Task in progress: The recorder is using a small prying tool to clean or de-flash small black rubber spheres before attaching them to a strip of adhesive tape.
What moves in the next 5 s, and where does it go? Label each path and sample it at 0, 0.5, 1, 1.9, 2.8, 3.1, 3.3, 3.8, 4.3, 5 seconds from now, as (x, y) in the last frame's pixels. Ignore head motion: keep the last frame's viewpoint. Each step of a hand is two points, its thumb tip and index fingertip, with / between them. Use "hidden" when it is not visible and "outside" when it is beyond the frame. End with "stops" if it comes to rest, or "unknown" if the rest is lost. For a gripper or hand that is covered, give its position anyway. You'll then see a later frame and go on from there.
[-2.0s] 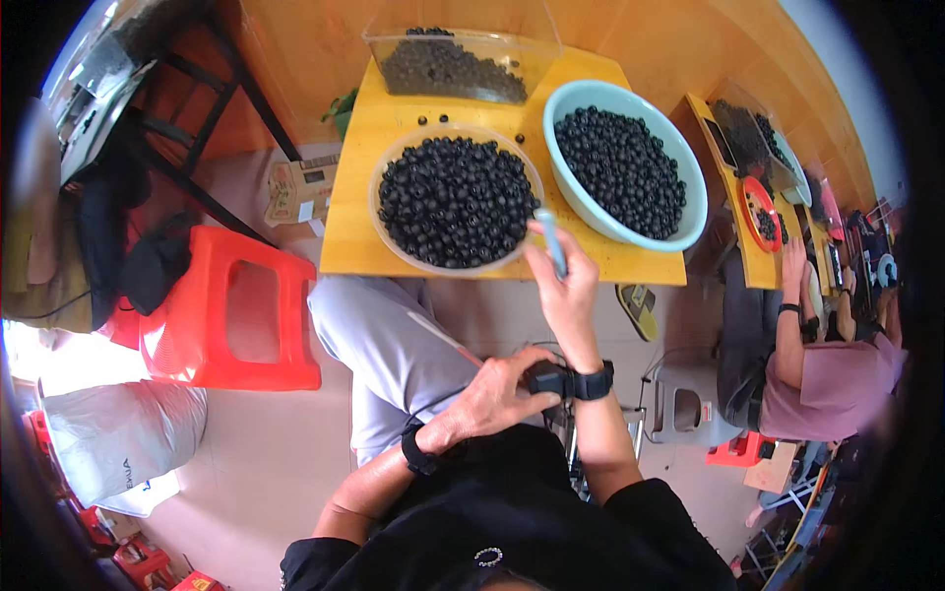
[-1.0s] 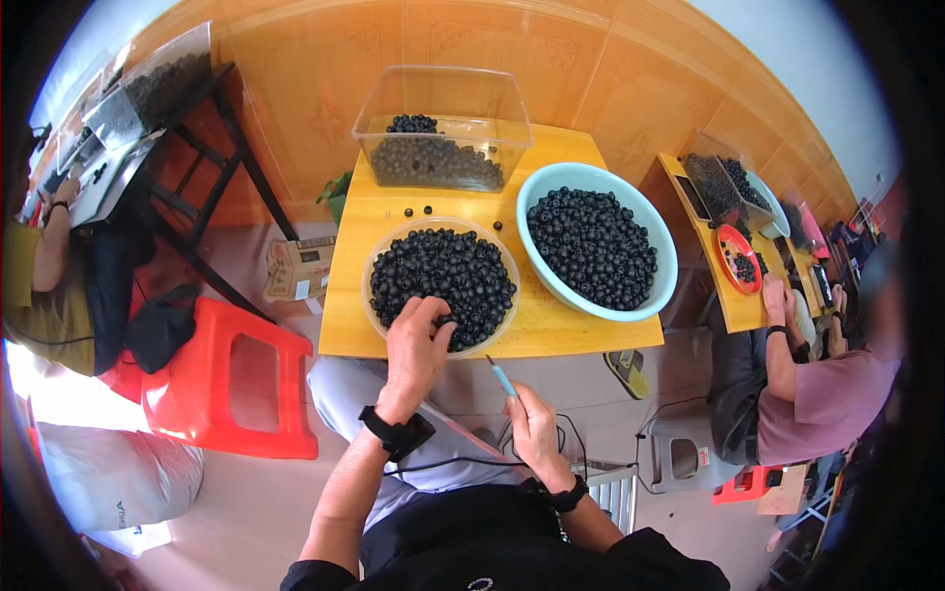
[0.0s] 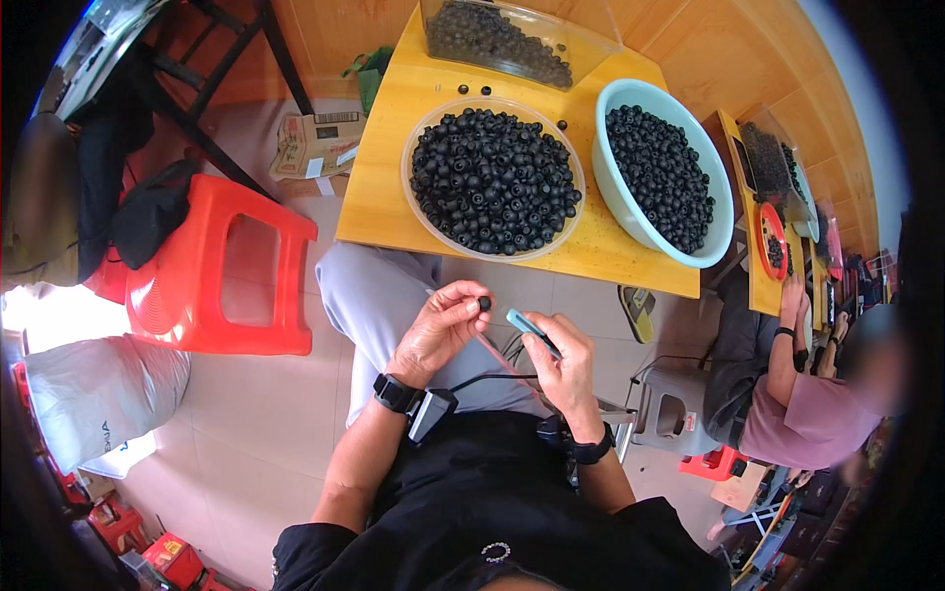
light blue craft knife: (532, 329) (515, 327) (514, 326) (521, 345) (513, 337) (509, 334) (548, 306) (533, 338) (519, 335) (514, 336)
small black rubber sphere: (484, 303) (486, 304) (486, 309) (484, 313) (486, 317) (483, 316) (491, 349) (504, 339) (487, 344) (490, 318)
left hand: (473, 304)/(482, 290) (475, 305)/(483, 294) (476, 309)/(482, 300) (472, 314)/(476, 303) (475, 319)/(478, 309) (471, 315)/(475, 308) (483, 348)/(486, 339) (495, 335)/(496, 312) (482, 345)/(480, 324) (475, 319)/(484, 304)
right hand: (525, 337)/(527, 321) (517, 338)/(516, 321) (521, 337)/(519, 320) (518, 353)/(520, 317) (513, 346)/(514, 324) (509, 343)/(509, 320) (554, 317)/(555, 304) (498, 357)/(504, 323) (496, 343)/(486, 339) (514, 346)/(517, 326)

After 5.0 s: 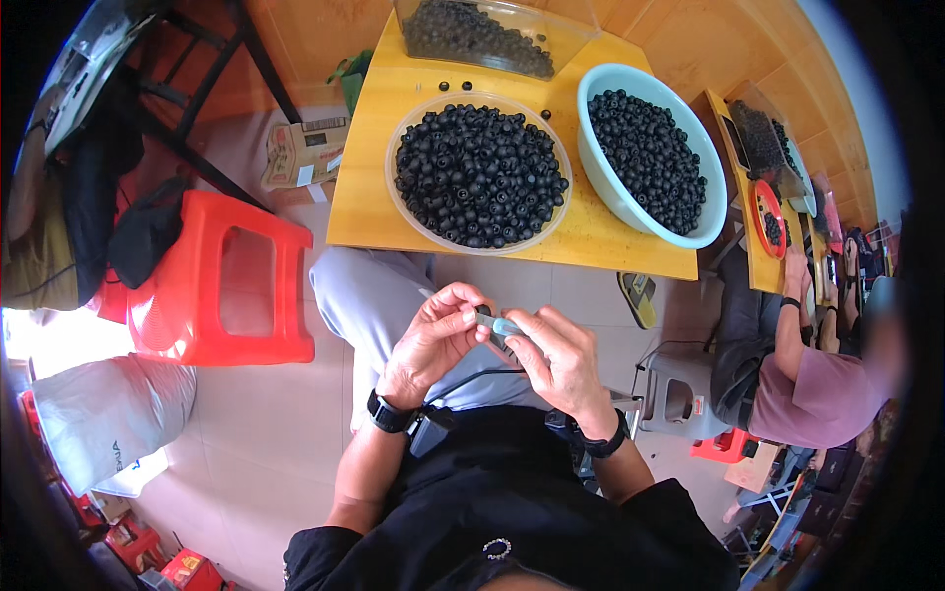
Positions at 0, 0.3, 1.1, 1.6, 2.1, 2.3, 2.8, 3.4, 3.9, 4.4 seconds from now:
light blue craft knife: (508, 328) (513, 323) (507, 325) (510, 326) (580, 288) (565, 318) (520, 324) (712, 228) (628, 277) (588, 298)
small black rubber sphere: (483, 312) (484, 310) (485, 312) (487, 315) (491, 332) (491, 329) (494, 345) hidden hidden hidden
left hand: (468, 313)/(476, 298) (470, 310)/(478, 296) (470, 308)/(479, 296) (472, 312)/(480, 302) (479, 328)/(487, 320) (479, 324)/(484, 312) (486, 346)/(485, 323) (458, 264)/(460, 253) (497, 209)/(488, 198) (496, 210)/(493, 192)
right hand: (509, 338)/(510, 318) (515, 333)/(517, 312) (508, 337)/(509, 309) (509, 339)/(509, 308) (581, 296)/(585, 272) (544, 322)/(548, 292) (496, 329)/(491, 332) (694, 218)/(703, 208) (611, 272)/(619, 257) (574, 295)/(577, 281)

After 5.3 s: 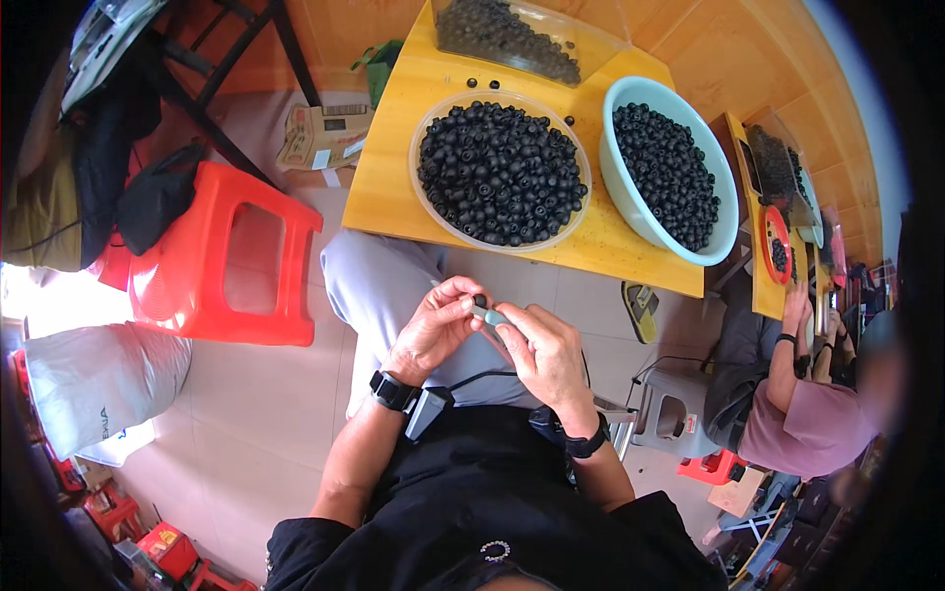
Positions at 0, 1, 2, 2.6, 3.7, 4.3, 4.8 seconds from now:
light blue craft knife: (499, 319) (553, 294) (500, 326) (500, 325) (508, 330) (693, 201) (552, 179)
small black rubber sphere: (480, 301) (477, 325) (481, 313) (482, 313) (485, 333) hidden hidden
left hand: (466, 301)/(476, 287) (471, 323)/(475, 322) (470, 311)/(475, 302) (470, 313)/(476, 303) (473, 330)/(480, 308) (474, 315)/(490, 303) (471, 311)/(489, 303)
right hand: (500, 330)/(501, 310) (554, 300)/(557, 284) (504, 337)/(507, 316) (504, 336)/(507, 315) (480, 342)/(481, 325) (678, 196)/(692, 183) (550, 187)/(553, 172)

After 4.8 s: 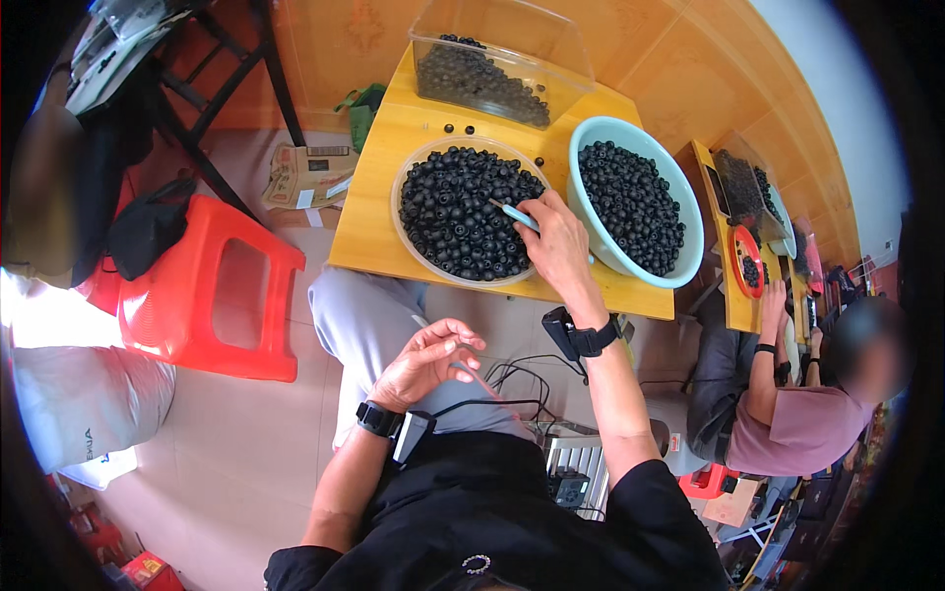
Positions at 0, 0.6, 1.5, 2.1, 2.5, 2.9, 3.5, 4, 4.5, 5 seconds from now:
light blue craft knife: (523, 219) (519, 317) (501, 339) (472, 351) (473, 351) (471, 349) (477, 343) (500, 346) (473, 345) (518, 336)
small black rubber sphere: hidden (479, 324) (445, 332) (449, 335) (449, 336) (452, 338) (456, 334) (446, 345) (449, 358) hidden
left hand: (451, 343)/(467, 335) (449, 335)/(453, 320) (432, 328)/(444, 316) (438, 338)/(443, 326) (438, 339)/(442, 328) (440, 339)/(443, 332) (445, 335)/(448, 329) (439, 343)/(442, 337) (445, 357)/(443, 343) (441, 361)/(445, 338)
right hand: (522, 226)/(524, 211) (481, 332)/(483, 317) (487, 348)/(488, 329) (467, 360)/(468, 340) (467, 359)/(470, 340) (468, 357)/(471, 339) (479, 346)/(480, 331) (478, 351)/(485, 332) (450, 354)/(451, 349) (499, 338)/(504, 316)

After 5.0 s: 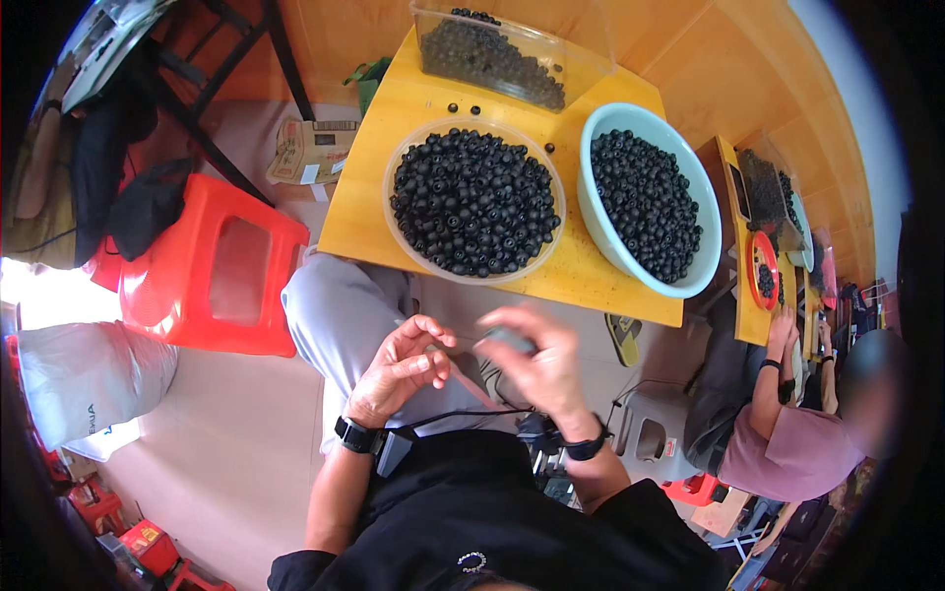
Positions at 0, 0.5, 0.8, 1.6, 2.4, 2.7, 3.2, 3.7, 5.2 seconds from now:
light blue craft knife: (511, 341) (658, 250) (617, 285) (520, 224) (494, 346) (483, 356) (468, 361) (473, 347) (590, 294)
left hand: (428, 360)/(435, 334) (420, 355)/(435, 347) (449, 362)/(466, 359) (436, 335)/(447, 330) (428, 334)/(439, 320) (428, 339)/(440, 327) (429, 343)/(438, 331) (430, 351)/(438, 344) (427, 354)/(436, 333)
right hand: (490, 342)/(498, 319) (640, 248)/(648, 233) (603, 280)/(609, 269) (508, 233)/(514, 216) (474, 349)/(481, 331) (472, 361)/(477, 345) (461, 369)/(468, 351) (476, 355)/(479, 340) (568, 295)/(581, 278)

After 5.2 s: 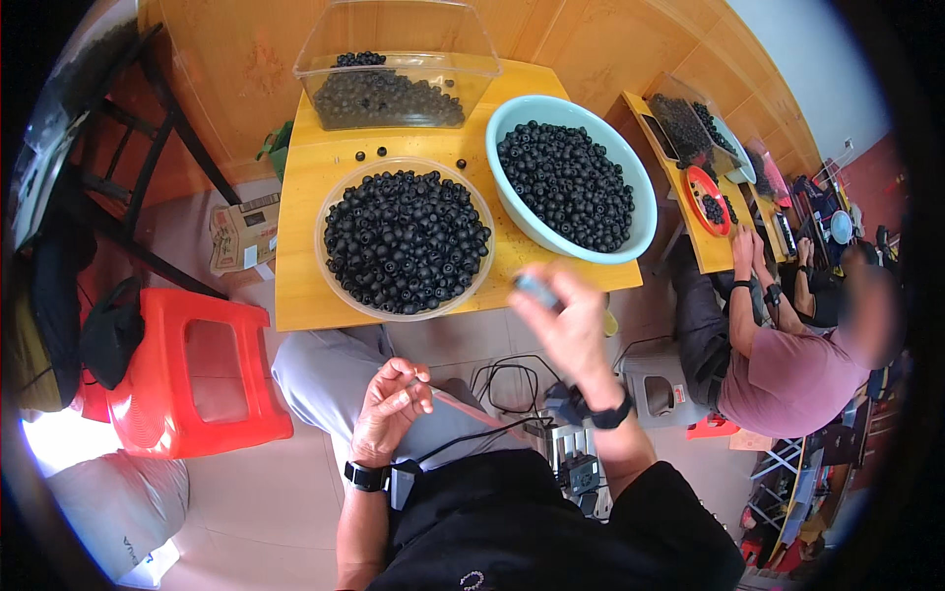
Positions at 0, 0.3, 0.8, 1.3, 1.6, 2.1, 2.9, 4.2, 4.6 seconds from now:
light blue craft knife: (537, 291) (591, 215) (477, 239) (429, 214) (438, 227) (448, 364) (451, 380) (468, 344) (455, 380)
small black rubber sphere: hidden hidden hidden hidden hidden (424, 374) (420, 380) (422, 395) (420, 388)
right hand: (518, 299)/(524, 279) (574, 219)/(581, 198) (470, 246)/(468, 231) (432, 217)/(427, 205) (439, 239)/(438, 226) (423, 387)/(420, 366) (453, 386)/(447, 369) (472, 355)/(469, 343) (458, 385)/(454, 371)

